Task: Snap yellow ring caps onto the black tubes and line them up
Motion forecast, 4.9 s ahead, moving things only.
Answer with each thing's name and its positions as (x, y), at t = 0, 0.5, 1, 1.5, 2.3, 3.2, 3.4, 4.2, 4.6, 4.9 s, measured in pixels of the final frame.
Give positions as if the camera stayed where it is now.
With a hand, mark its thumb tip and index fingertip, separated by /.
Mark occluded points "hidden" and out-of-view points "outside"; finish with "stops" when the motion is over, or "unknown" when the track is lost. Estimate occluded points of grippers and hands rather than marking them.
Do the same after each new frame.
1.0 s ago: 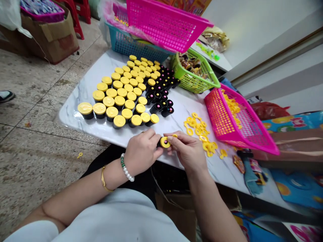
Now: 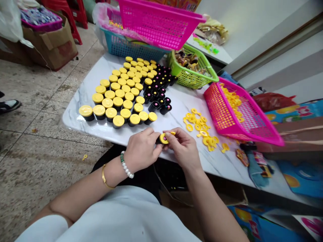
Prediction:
black tube: (161, 140) (163, 141) (161, 139) (148, 128) (140, 132) stops
yellow ring cap: (164, 138) (165, 138) (164, 136) (152, 126) (142, 128) stops
black tube: (166, 110) (166, 110) (166, 110) (166, 110) (171, 123) (166, 142) stops
yellow ring cap: hidden hidden hidden hidden hidden (182, 146) (169, 143) stops
left hand: (163, 144)/(162, 139) (166, 143)/(164, 132) (164, 142)/(161, 142) (159, 142)/(159, 143) (163, 140)/(164, 125) (165, 147)/(164, 140) (165, 146)/(164, 140) (171, 143)/(169, 138) (168, 141)/(165, 138) (168, 147)/(165, 141)
right hand: (166, 134)/(166, 136) (168, 135)/(164, 136) (161, 140)/(166, 137) (157, 128)/(157, 129) (168, 126)/(170, 122) (183, 143)/(179, 142) (171, 140)/(172, 141) (168, 136)/(174, 139) (167, 135)/(172, 140) (176, 133)/(173, 140)

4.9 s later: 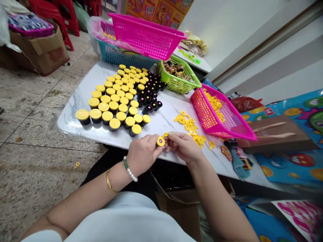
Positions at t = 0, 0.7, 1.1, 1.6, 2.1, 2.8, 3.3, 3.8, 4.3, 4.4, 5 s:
black tube: (159, 143) (159, 145) (152, 139) (144, 131) stops
yellow ring cap: (160, 141) (161, 143) (156, 137) (146, 127) stops
black tube: (157, 106) (157, 106) (157, 106) (157, 106) (167, 131) (165, 142) (165, 142) (164, 142) (165, 144) (166, 145) (164, 143)
yellow ring cap: hidden hidden hidden hidden hidden (179, 140) (172, 147) (166, 140) (166, 141) (168, 142) (166, 141)
left hand: (161, 147)/(158, 141) (161, 146)/(161, 139) (158, 152)/(156, 153) (168, 151)/(163, 156) (167, 142)/(166, 126) (165, 145)/(164, 140) (162, 145)/(163, 141) (162, 145)/(163, 143) (163, 137)/(164, 141) (164, 137)/(163, 142) (167, 146)/(163, 140)
right hand: (168, 133)/(165, 140) (159, 141)/(161, 141) (152, 134)/(157, 135) (161, 108)/(166, 102) (168, 135)/(165, 126) (171, 153)/(177, 136) (173, 148)/(169, 145) (166, 135)/(165, 137) (166, 135)/(169, 136) (166, 135)/(169, 137) (175, 132)/(172, 137)

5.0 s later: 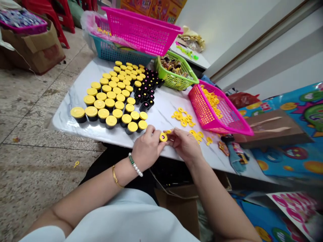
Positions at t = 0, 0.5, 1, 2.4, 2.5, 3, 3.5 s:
black tube: (161, 139) (162, 140) (149, 127) stops
yellow ring cap: (163, 137) (164, 137) (151, 124) stops
left hand: (164, 142)/(160, 137) (165, 142)/(163, 132) (165, 143)/(166, 143) (150, 142)/(161, 140) (139, 140)/(151, 138) (159, 84)/(154, 89) (167, 66)/(152, 83)
right hand: (172, 128)/(169, 133) (162, 134)/(160, 134) (178, 116)/(174, 113) (171, 73)/(165, 83) (164, 94)/(162, 96) (173, 95)/(171, 97) (151, 84)/(149, 88)

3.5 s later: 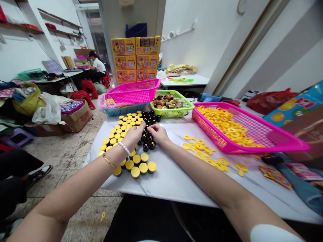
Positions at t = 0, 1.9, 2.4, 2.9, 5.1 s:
bunch of black tubes: (147, 139) (147, 142) (149, 141) (165, 153) (174, 160)
right hand: (147, 127)/(148, 129) (151, 128)/(145, 130) (151, 129)/(146, 130) (168, 140)/(164, 143) (128, 142)/(137, 136)

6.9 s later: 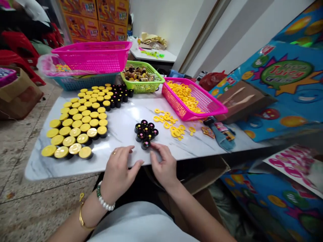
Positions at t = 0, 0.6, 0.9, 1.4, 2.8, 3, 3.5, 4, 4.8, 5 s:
black tube: (146, 145) (135, 150) (129, 154) (131, 155) (129, 158) (125, 156) (129, 159) (126, 160) (99, 142) (99, 142)
yellow ring cap: hidden (179, 132) (161, 145) (129, 152) (128, 156) (126, 153) (129, 157) (127, 157) (98, 139) (98, 139)
left hand: (140, 161)/(137, 149) (139, 152)/(136, 146) (132, 157)/(128, 151) (130, 157)/(127, 154) (123, 151)/(128, 154) (127, 157)/(127, 148) (126, 163)/(129, 156) (125, 163)/(127, 158) (109, 166)/(110, 162) (136, 150)/(131, 141)
right hand: (153, 152)/(149, 145) (176, 132)/(180, 128) (161, 143)/(156, 140) (127, 149)/(127, 147) (122, 151)/(130, 152) (123, 151)/(129, 153) (123, 158)/(129, 152) (118, 158)/(125, 153) (117, 147)/(122, 146) (170, 135)/(170, 135)

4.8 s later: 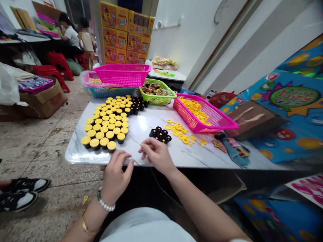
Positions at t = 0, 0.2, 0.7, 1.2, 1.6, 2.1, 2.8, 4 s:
black tube: hidden (155, 140) (156, 140) (146, 143) (144, 146) (143, 146) (143, 150) (142, 153)
yellow ring cap: hidden hidden (185, 140) (189, 146) (157, 158) (146, 152) (144, 147) (143, 150)
left hand: (131, 158)/(132, 155) (153, 150)/(149, 141) (160, 144)/(154, 138) (146, 146)/(147, 142) (148, 151)/(145, 145) (144, 150)/(144, 145) (145, 152)/(144, 150) (144, 156)/(143, 147)
right hand: (140, 142)/(143, 144) (184, 141)/(183, 141) (180, 138)/(181, 137) (185, 144)/(185, 141) (158, 154)/(156, 147) (147, 157)/(144, 152) (144, 144)/(145, 144) (145, 147)/(146, 149)

